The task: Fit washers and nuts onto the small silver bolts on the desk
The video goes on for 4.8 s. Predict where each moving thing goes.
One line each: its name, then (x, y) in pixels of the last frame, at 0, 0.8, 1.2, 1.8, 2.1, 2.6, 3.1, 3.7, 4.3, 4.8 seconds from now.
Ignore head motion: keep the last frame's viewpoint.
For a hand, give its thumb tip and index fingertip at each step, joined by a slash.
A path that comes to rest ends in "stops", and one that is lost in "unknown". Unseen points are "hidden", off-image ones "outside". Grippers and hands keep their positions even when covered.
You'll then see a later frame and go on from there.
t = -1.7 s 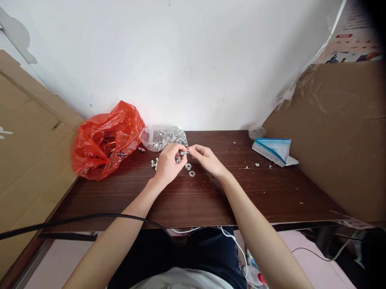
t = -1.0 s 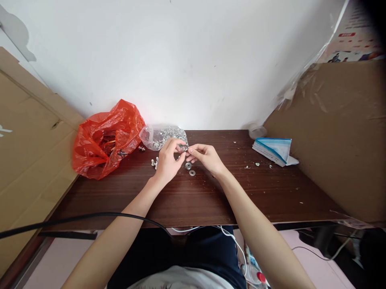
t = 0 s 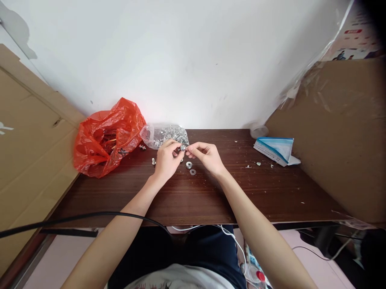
small silver bolt with washer: (182, 148) (173, 141) (169, 137) (166, 140) (172, 144) (182, 151) (182, 151) (183, 149) stops
small silver nut: (186, 149) (186, 149) (186, 149) (190, 145) (193, 143) (185, 152) (185, 150) (189, 149) stops
left hand: (183, 150)/(185, 150) (174, 140)/(173, 150) (174, 139)/(177, 140) (175, 136)/(178, 151) (180, 141)/(183, 155) (183, 155)/(184, 164) (183, 152)/(183, 156) (185, 151)/(186, 149) stops
right hand: (188, 148)/(187, 151) (188, 147)/(186, 151) (188, 147)/(187, 150) (192, 144)/(190, 147) (195, 141)/(192, 145) (185, 156)/(182, 150) (185, 152)/(184, 148) (189, 147)/(187, 145) (187, 151)/(188, 146) (187, 152)/(188, 146)

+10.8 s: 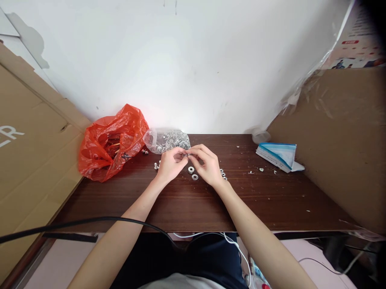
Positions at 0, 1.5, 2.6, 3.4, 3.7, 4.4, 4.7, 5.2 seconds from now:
right hand: (191, 156)/(185, 153) (189, 154)/(194, 163) (188, 157)/(193, 162) (189, 155)/(192, 160) (189, 156)/(193, 163) (189, 156)/(195, 165) (187, 158)/(191, 160) (189, 155)/(195, 165)

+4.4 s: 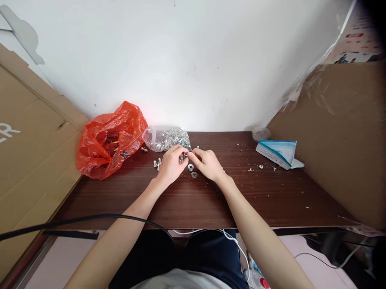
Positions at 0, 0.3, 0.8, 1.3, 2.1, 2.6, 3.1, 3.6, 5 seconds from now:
left hand: (186, 157)/(189, 156) (186, 157)/(189, 156) (186, 157)/(189, 156) (186, 156)/(190, 156) (186, 156)/(190, 155) (187, 156)/(190, 156) (186, 157)/(191, 154) (187, 156)/(190, 148) (189, 156)/(190, 148)
right hand: (188, 153)/(194, 162) (187, 156)/(191, 158) (188, 153)/(194, 163) (189, 152)/(194, 164) (187, 154)/(192, 160) (190, 150)/(194, 162) (188, 153)/(191, 158) (189, 152)/(189, 156) (189, 151)/(189, 149)

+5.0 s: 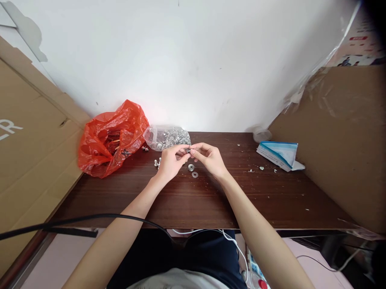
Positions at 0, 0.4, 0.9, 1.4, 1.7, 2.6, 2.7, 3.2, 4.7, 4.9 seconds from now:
left hand: (190, 155)/(191, 148) (192, 149)/(189, 147) (192, 152)/(190, 147) (190, 151)/(188, 146) (191, 154)/(191, 146) (186, 156)/(191, 151) (185, 156)/(191, 152) (187, 155)/(188, 153) (189, 159)/(190, 159) (190, 159)/(193, 159)
right hand: (190, 150)/(190, 149) (192, 150)/(191, 146) (192, 149)/(192, 156) (190, 152)/(192, 147) (191, 152)/(191, 149) (189, 154)/(190, 153) (189, 155)/(190, 153) (189, 153)/(190, 151) (191, 152)/(193, 161) (192, 151)/(193, 162)

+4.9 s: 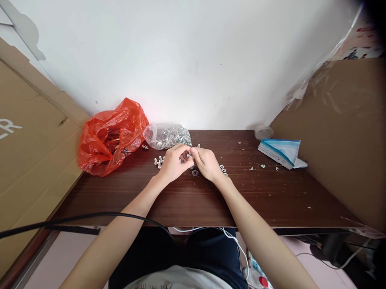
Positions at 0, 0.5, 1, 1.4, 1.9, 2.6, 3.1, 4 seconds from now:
left hand: (190, 157)/(192, 157) (188, 154)/(190, 152) (191, 154)/(192, 151) (192, 150)/(191, 147) (193, 154)/(193, 147) (197, 154)/(195, 148) stops
right hand: (191, 149)/(192, 160) (191, 149)/(195, 159) (193, 146)/(196, 159) (194, 145)/(199, 158) (192, 147)/(196, 159) (197, 142)/(201, 158) (196, 142)/(201, 159) (197, 144)/(195, 149)

